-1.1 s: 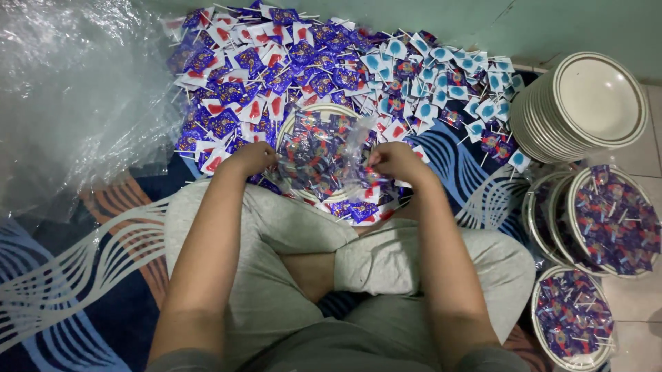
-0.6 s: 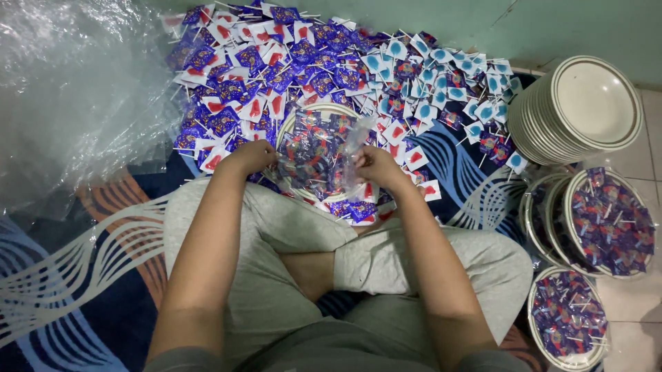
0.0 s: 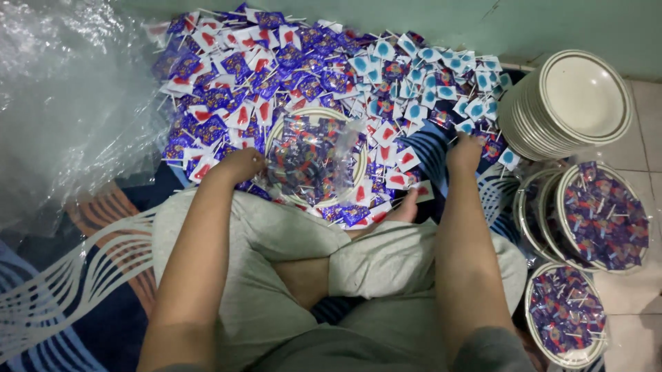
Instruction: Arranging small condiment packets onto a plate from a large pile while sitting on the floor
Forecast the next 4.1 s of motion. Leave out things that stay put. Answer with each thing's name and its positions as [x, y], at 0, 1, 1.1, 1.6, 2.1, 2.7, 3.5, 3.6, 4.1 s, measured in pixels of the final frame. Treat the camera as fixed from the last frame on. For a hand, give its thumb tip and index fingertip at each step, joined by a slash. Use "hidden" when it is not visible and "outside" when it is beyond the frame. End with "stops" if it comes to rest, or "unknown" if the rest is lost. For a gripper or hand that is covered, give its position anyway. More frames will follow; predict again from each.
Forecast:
cream plate of lollipops in a clear plastic bag: [313, 157] [313, 157] [314, 157] [313, 158] [321, 165] [331, 154] [336, 164] stops
purple wrapped lollipop: hidden [392, 151] [373, 161] hidden hidden hidden hidden hidden hidden
left hand: [265, 163]/[262, 164] [264, 162]/[265, 164] [263, 163]/[265, 167] [266, 166]/[261, 158] [282, 172]/[282, 165] [327, 211]/[320, 195] [317, 202]/[312, 184] [313, 202]/[309, 182] [317, 203]/[315, 187]
right hand: [457, 145]/[458, 134] [400, 153]/[397, 143] [376, 162]/[377, 153] [350, 156]/[371, 137] [365, 174]/[369, 173] [376, 174]/[380, 163] [377, 189]/[382, 185] [385, 191]/[389, 189] [375, 191]/[381, 190]

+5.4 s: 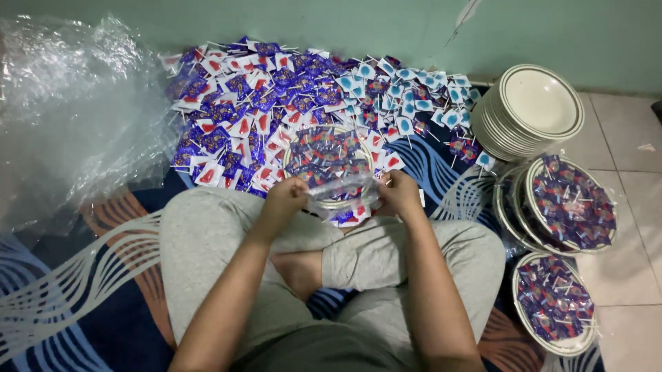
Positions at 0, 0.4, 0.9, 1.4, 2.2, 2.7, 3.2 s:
cream plate of lollipops in a clear plastic bag: [329, 165] [327, 166] [326, 180] [329, 188] [363, 152] [368, 146] [336, 166]
left hand: [308, 203]/[309, 192] [304, 197]/[302, 197] [295, 243]/[290, 244] [279, 266]/[283, 256] [255, 268]/[264, 271] [328, 163]/[307, 161] [283, 144]/[312, 146]
right hand: [377, 189]/[379, 185] [373, 187]/[378, 187] [380, 221]/[388, 223] [384, 200]/[372, 191] [401, 161]/[400, 161] [413, 154]/[409, 157] [382, 146]/[379, 147]

